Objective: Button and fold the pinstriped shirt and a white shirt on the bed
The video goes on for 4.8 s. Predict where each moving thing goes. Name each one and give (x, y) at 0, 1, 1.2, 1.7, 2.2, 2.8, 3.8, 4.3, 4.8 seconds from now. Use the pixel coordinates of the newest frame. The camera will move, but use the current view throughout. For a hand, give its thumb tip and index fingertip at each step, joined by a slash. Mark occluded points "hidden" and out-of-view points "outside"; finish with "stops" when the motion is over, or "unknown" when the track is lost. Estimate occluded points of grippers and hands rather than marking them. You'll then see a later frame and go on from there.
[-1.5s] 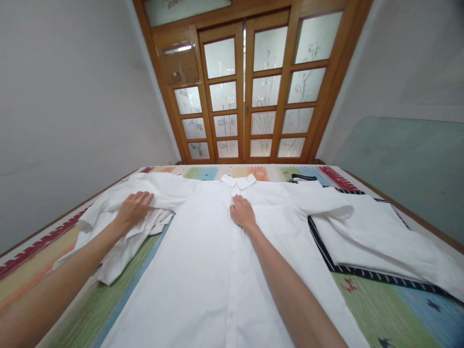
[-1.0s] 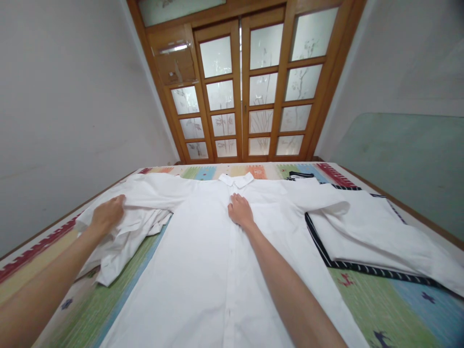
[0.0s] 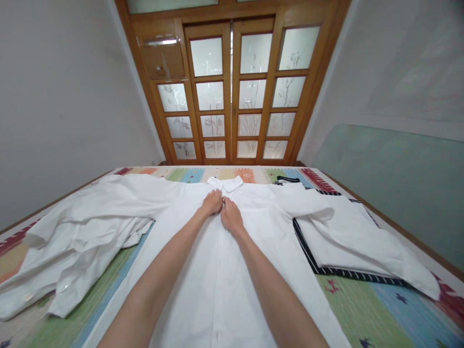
white long-sleeved collared shirt: (221, 246) (225, 241) (225, 239) stops
left hand: (221, 198)/(222, 197) (219, 198)/(220, 185) (215, 198)/(220, 187) (217, 194)/(223, 192) (220, 190)/(223, 188) (222, 187)/(223, 186) (222, 187)/(223, 185) (220, 188)/(222, 183) (221, 187)/(221, 187)
right hand: (226, 208)/(221, 199) (224, 195)/(222, 195) (223, 190)/(223, 191) (226, 187)/(225, 189) (229, 185)/(226, 187) stops

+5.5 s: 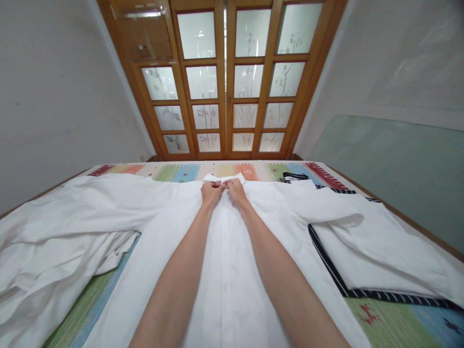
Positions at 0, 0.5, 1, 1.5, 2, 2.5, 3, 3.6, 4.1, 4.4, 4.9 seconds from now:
left hand: (225, 187)/(223, 187) (222, 187)/(222, 186) (223, 186)/(219, 184) (224, 185)/(214, 182) (220, 186)/(214, 176) (220, 186)/(220, 186) (220, 186)/(220, 184) (223, 186)/(225, 189) (224, 185)/(226, 189) (222, 186)/(225, 190) (219, 201)/(222, 196)

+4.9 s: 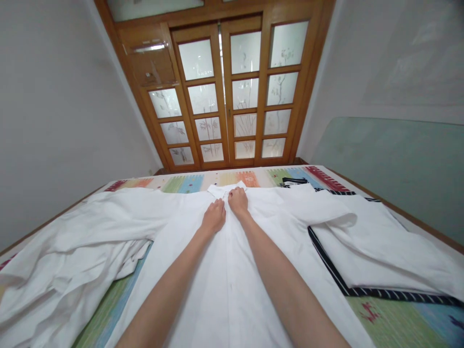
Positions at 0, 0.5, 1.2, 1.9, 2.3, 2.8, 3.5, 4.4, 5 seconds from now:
white long-sleeved collared shirt: (229, 251) (231, 257) (230, 259) stops
left hand: (223, 208)/(226, 203) (224, 218)/(226, 210) (218, 217)/(225, 211) (225, 212)/(226, 212) stops
right hand: (232, 194)/(228, 196) (232, 205)/(228, 200) (225, 211)/(229, 211) (232, 207)/(228, 208) (231, 206)/(227, 207) (230, 207)/(226, 208) (232, 207)/(228, 206) (233, 208)/(228, 208) (231, 211)/(228, 210)

